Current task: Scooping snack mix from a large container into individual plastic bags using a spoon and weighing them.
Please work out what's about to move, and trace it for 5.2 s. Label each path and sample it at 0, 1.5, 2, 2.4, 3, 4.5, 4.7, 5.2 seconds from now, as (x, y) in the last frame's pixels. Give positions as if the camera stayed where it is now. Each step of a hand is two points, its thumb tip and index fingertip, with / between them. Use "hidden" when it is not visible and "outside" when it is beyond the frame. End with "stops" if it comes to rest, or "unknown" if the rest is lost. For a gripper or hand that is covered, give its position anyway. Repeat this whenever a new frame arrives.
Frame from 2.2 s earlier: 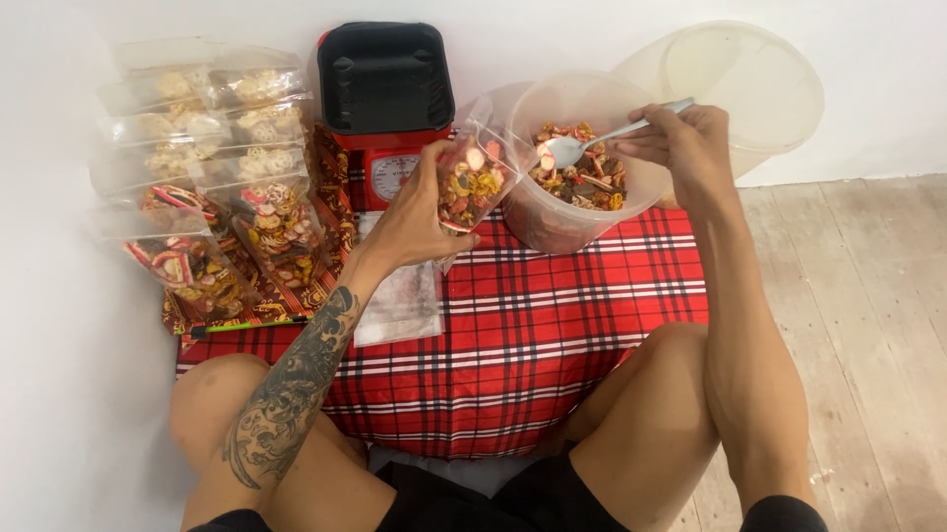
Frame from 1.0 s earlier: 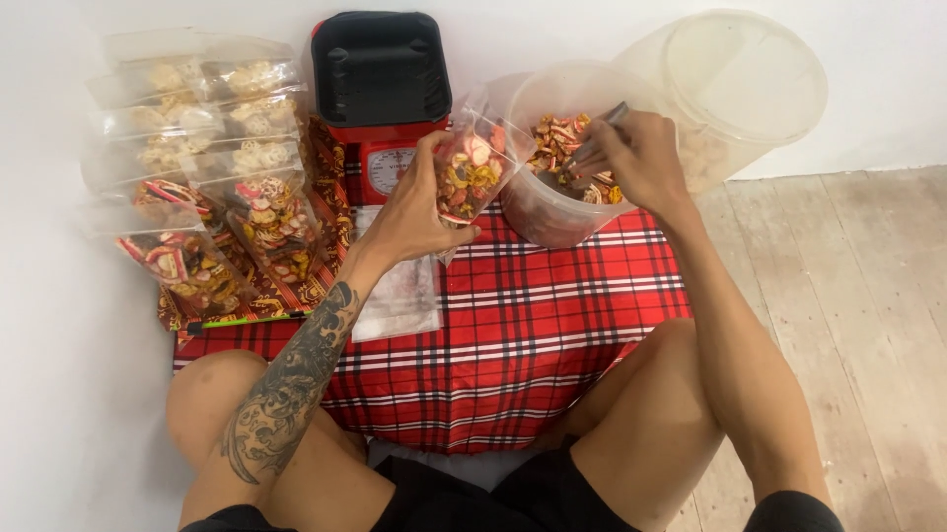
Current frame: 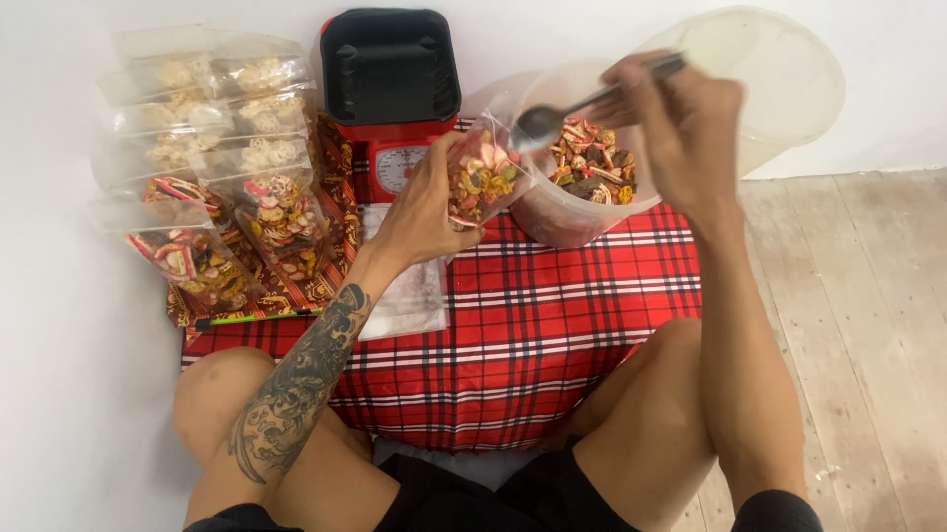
metal spoon: (592, 100) (599, 138) (637, 112) (600, 92) (564, 97) (583, 118) stops
clear zip pouch of snack mix: (482, 174) (481, 172) (486, 177) (492, 177) (487, 175) (476, 175) (470, 187) (464, 190)
left hand: (474, 233)/(464, 135) (481, 233)/(461, 136) (477, 237)/(463, 140) (484, 243)/(467, 141) (493, 238)/(462, 138) (470, 184)/(455, 146) (440, 168)/(443, 160) (433, 165)/(438, 170)
right hand: (619, 70)/(604, 74) (630, 110)/(614, 122) (671, 86)/(655, 91) (625, 64)/(611, 73) (584, 90)/(576, 82) (517, 143)/(512, 142) (510, 157)/(502, 149) (506, 151)/(502, 152)

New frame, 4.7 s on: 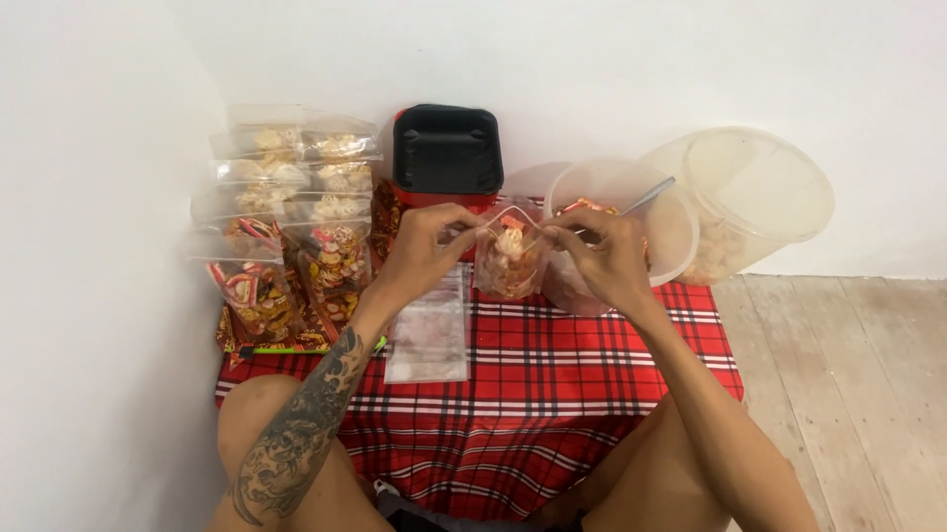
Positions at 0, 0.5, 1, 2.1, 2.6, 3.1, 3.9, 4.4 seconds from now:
clear zip pouch of snack mix: (511, 253) (505, 255) (506, 267) (511, 266) (503, 269) (499, 271) (506, 248) (475, 124)
left hand: (487, 234)/(490, 228) (480, 231)/(485, 235) (463, 219)/(461, 188) (488, 234)/(482, 216) (486, 272)/(484, 230) (467, 269)/(473, 255) (467, 246)/(470, 246) (445, 106)/(445, 103)
right hand: (546, 230)/(541, 223) (544, 225)/(541, 226) (528, 263)/(529, 257) (543, 246)/(540, 244) (543, 253)/(540, 248) (532, 264)/(536, 258) (550, 243)/(553, 241) (515, 97)/(512, 99)

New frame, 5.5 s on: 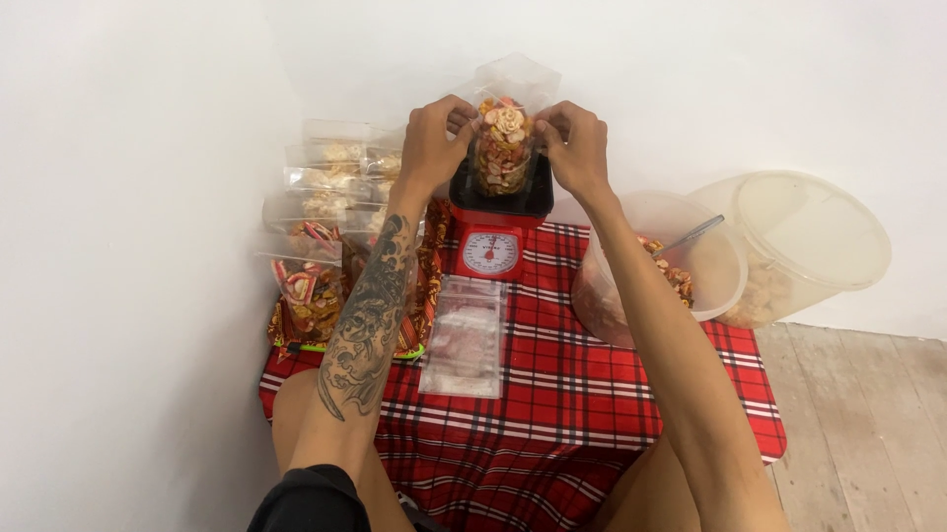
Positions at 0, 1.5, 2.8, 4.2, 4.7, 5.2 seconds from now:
clear zip pouch of snack mix: (505, 139) (488, 290) (504, 272) (523, 264) (509, 297) (502, 296)
left hand: (473, 123)/(474, 117) (501, 304)/(501, 255) (526, 270)/(522, 238) (524, 282)/(506, 214) (497, 294)/(502, 274) (506, 300)/(512, 245)
right hand: (541, 123)/(537, 121) (512, 298)/(506, 264) (533, 240)/(539, 232) (516, 292)/(518, 253) (515, 313)/(518, 275) (527, 299)/(528, 266)

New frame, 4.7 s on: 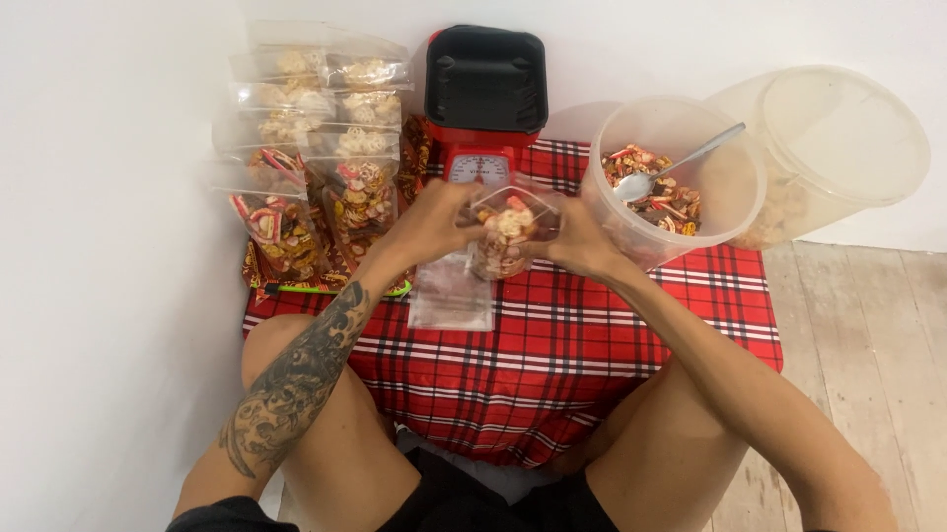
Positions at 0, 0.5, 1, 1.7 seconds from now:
left hand: (492, 229)/(498, 206) (503, 236)/(509, 172) (514, 231)/(519, 208) (513, 227)/(516, 223)
right hand: (512, 250)/(516, 206) (526, 234)/(527, 196) stops

